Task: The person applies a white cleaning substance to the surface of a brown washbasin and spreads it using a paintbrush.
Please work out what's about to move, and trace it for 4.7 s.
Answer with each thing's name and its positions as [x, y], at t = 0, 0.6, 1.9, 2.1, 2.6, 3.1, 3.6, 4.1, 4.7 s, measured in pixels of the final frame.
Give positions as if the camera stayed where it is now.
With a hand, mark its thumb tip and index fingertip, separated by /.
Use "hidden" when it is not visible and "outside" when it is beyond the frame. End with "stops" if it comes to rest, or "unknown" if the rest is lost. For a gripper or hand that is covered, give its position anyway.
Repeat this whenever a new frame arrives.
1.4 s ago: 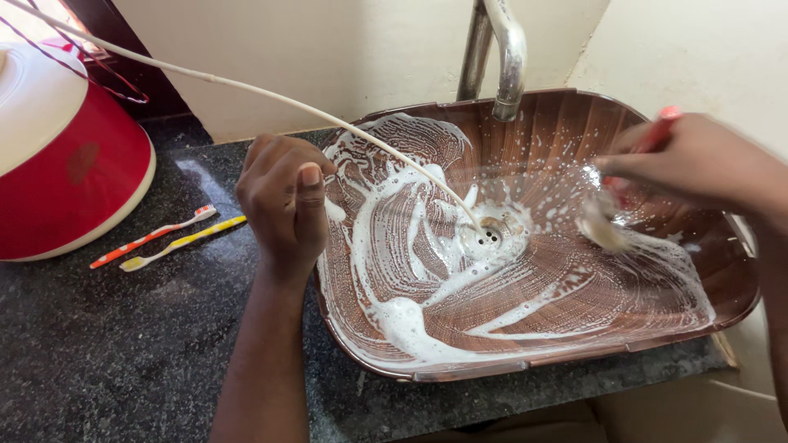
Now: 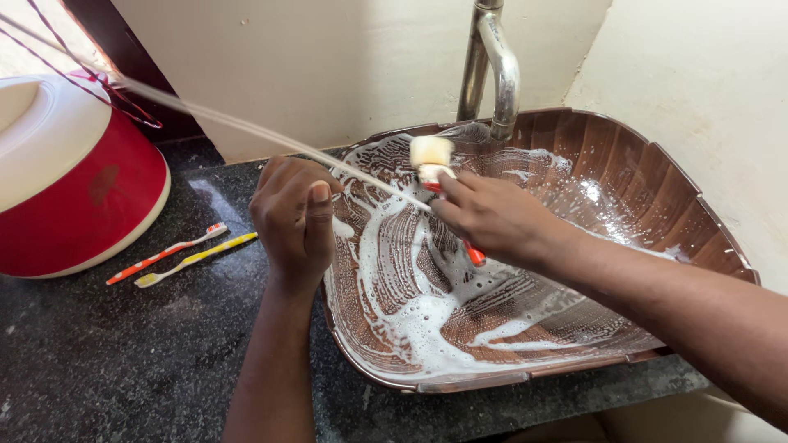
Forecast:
red-handled paintbrush: [446, 197] [484, 178] [573, 182] [592, 207] [593, 204] [467, 205] [495, 268] [466, 235] [605, 199]
right hand: [444, 215]/[445, 201] [494, 207]/[496, 197] [544, 214]/[550, 202] [550, 239]/[559, 221] [546, 228]/[547, 221] [470, 212]/[459, 218] [466, 269]/[480, 290] [454, 253]/[458, 261] [583, 189]/[596, 195]

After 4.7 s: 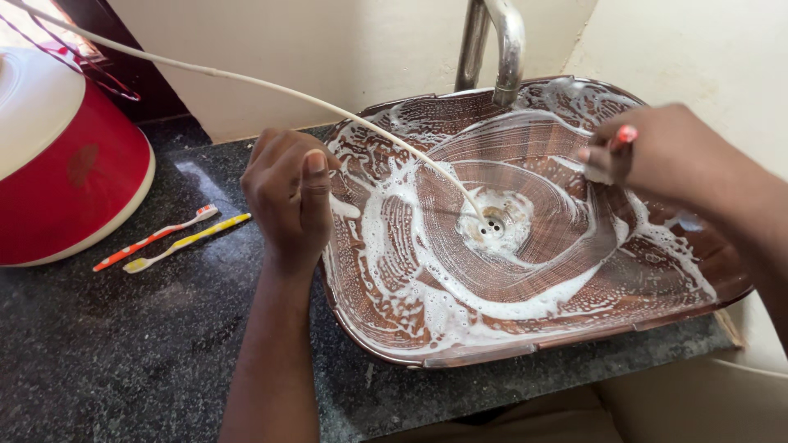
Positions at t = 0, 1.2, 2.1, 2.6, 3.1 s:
red-handled paintbrush: [612, 172] [574, 163] [428, 175] [424, 222] [435, 208]
left hand: [317, 148]/[330, 169] [318, 147]/[331, 167] [327, 152]/[334, 172] [314, 160]/[337, 174] [334, 158]/[339, 176]
right hand: [590, 163]/[603, 169] [558, 181]/[557, 179] [426, 169]/[416, 184] [424, 225]/[420, 229] [420, 212]/[427, 211]

